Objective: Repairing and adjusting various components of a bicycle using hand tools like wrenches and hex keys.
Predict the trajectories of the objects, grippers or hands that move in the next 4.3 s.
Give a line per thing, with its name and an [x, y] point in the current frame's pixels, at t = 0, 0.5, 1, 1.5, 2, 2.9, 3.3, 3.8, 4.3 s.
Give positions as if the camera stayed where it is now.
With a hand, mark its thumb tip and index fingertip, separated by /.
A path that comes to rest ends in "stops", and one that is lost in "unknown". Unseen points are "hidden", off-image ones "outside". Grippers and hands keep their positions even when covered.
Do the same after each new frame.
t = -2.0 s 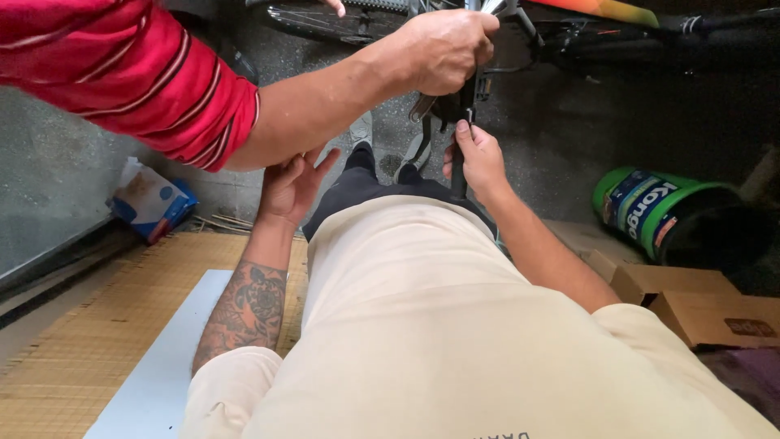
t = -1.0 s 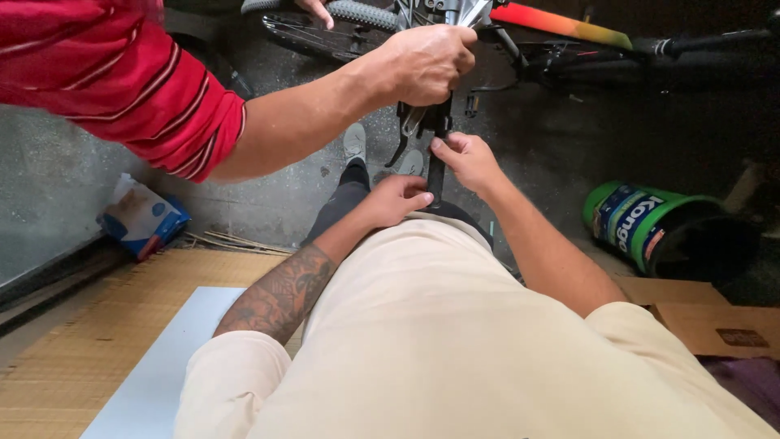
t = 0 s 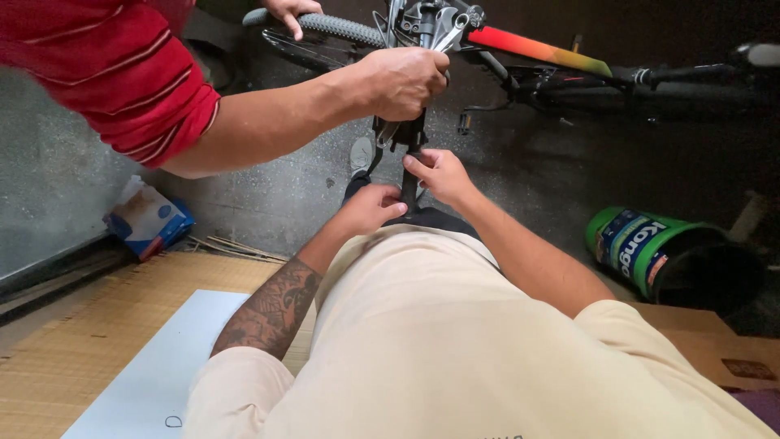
black bicycle with red-yellow top tube: [539, 50] [534, 49] [530, 45] [514, 44] [517, 48] [482, 42] [477, 36] [473, 26] [473, 31]
left hand: [409, 209]/[408, 199] [401, 208]/[401, 200] [383, 198]/[380, 194] [358, 183]/[349, 166] [372, 194]/[361, 177] [378, 261]/[375, 261] [394, 262]/[390, 266] [419, 269]/[418, 271] [440, 269]/[436, 271]
right hand: [405, 160]/[414, 171] [397, 162]/[408, 174] [404, 171]/[405, 168] [495, 180]/[493, 176] [514, 187]/[515, 183] [728, 17]/[722, 38] [723, 8]/[718, 35] outside/[715, 40] [703, 5]/[707, 44]

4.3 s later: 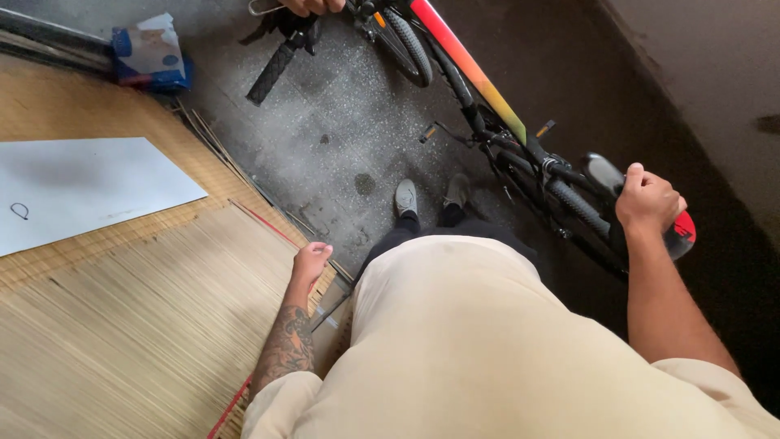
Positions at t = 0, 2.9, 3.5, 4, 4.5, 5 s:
black bicycle with red-yellow top tube: [470, 68] hidden [464, 69] [449, 46] [447, 45] [454, 49]
left hand: [330, 248]/[328, 249] [338, 156]/[352, 152] [317, 133]/[296, 124] [290, 63]/[272, 74] [287, 57]/[273, 71] [294, 43]/[280, 48]

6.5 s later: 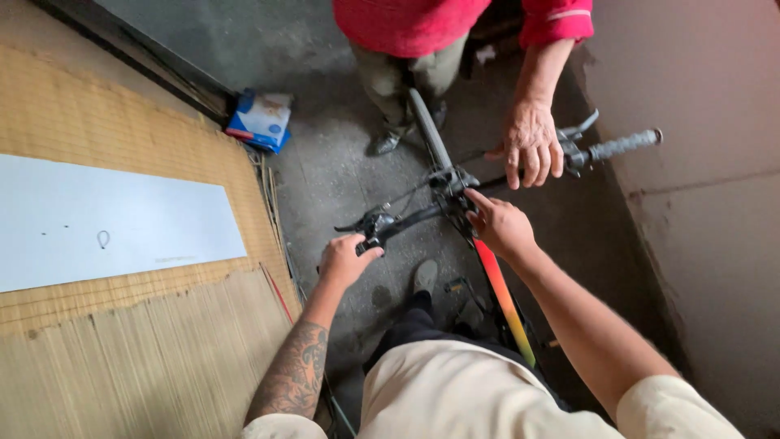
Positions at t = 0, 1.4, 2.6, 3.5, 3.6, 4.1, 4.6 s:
black bicycle with red-yellow top tube: [506, 301] [502, 295] [491, 285] [497, 286] [507, 299] [495, 287] [503, 290]
left hand: [378, 248]/[362, 238] [382, 259]/[360, 220] [374, 252]/[355, 233] [378, 259]/[360, 214] [394, 255]/[369, 202] [457, 213]/[454, 210] [476, 226]/[467, 185]
right hand: [472, 215]/[468, 191] [605, 174]/[579, 125] [602, 161]/[597, 136] [502, 263]/[503, 286] [501, 265]/[506, 290] [498, 269]/[498, 298] [503, 285]/[500, 303]

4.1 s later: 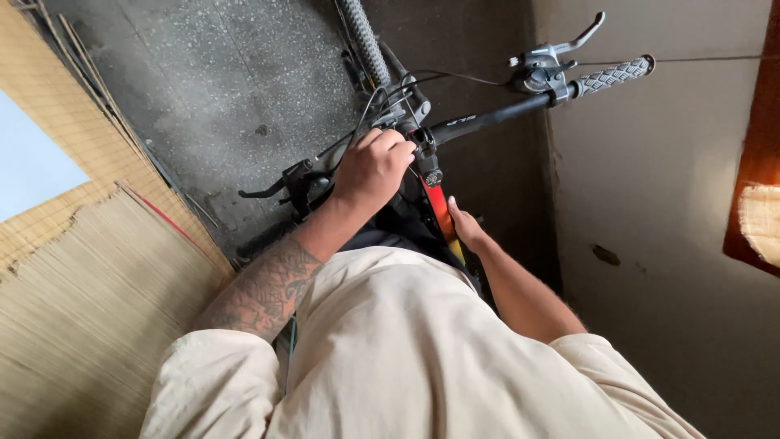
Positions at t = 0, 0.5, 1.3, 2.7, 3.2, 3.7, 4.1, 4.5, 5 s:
black bicycle with red-yellow top tube: [447, 229] [451, 223] [447, 219] [578, 154] [588, 157] [613, 173] [622, 163] [603, 159] [611, 172]
left hand: [410, 157]/[407, 153] [431, 169]/[423, 117] [436, 144]/[413, 137] [619, 55]/[604, 54] [639, 55]/[618, 51] [643, 82]/[667, 42] [612, 85]/[611, 74] [617, 91]/[615, 73] [633, 76]/[617, 84]
right hand: [443, 197]/[439, 220] [443, 204]/[437, 217] [467, 234]/[453, 249] [572, 170]/[544, 195] [581, 173]/[551, 194] [607, 169]/[593, 174] [682, 64]/[672, 65] [639, 54]/[655, 70] [644, 62]/[653, 73]

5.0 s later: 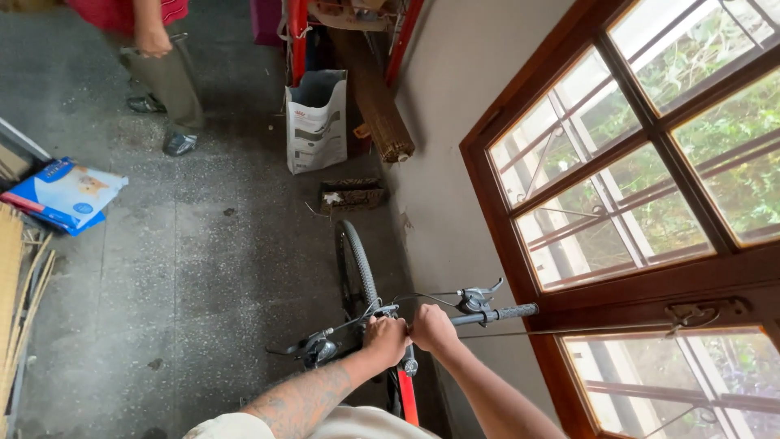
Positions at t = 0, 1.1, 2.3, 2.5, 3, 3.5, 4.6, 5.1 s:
black bicycle with red-yellow top tube: [411, 412] [430, 393] [443, 431] [438, 426] [424, 422] [414, 419] [426, 411] [426, 421]
left hand: [411, 335]/[404, 340] [341, 380]/[317, 344] [344, 401]/[331, 342] [328, 417]/[316, 364] [301, 410]/[292, 382] [294, 399]/[281, 388] [323, 383]/[314, 360] [308, 386]/[298, 365]
right hand: [418, 327]/[423, 334] [432, 317]/[440, 333] outside outside outside outside outside outside

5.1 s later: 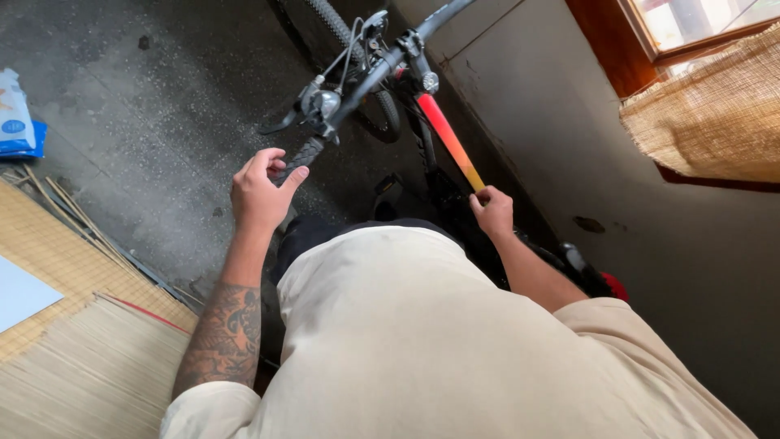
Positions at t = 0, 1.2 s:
black bicycle with red-yellow top tube: [452, 144] [450, 166]
left hand: [304, 170]/[281, 156] outside
right hand: [472, 198]/[475, 196] [253, 177]/[261, 187]

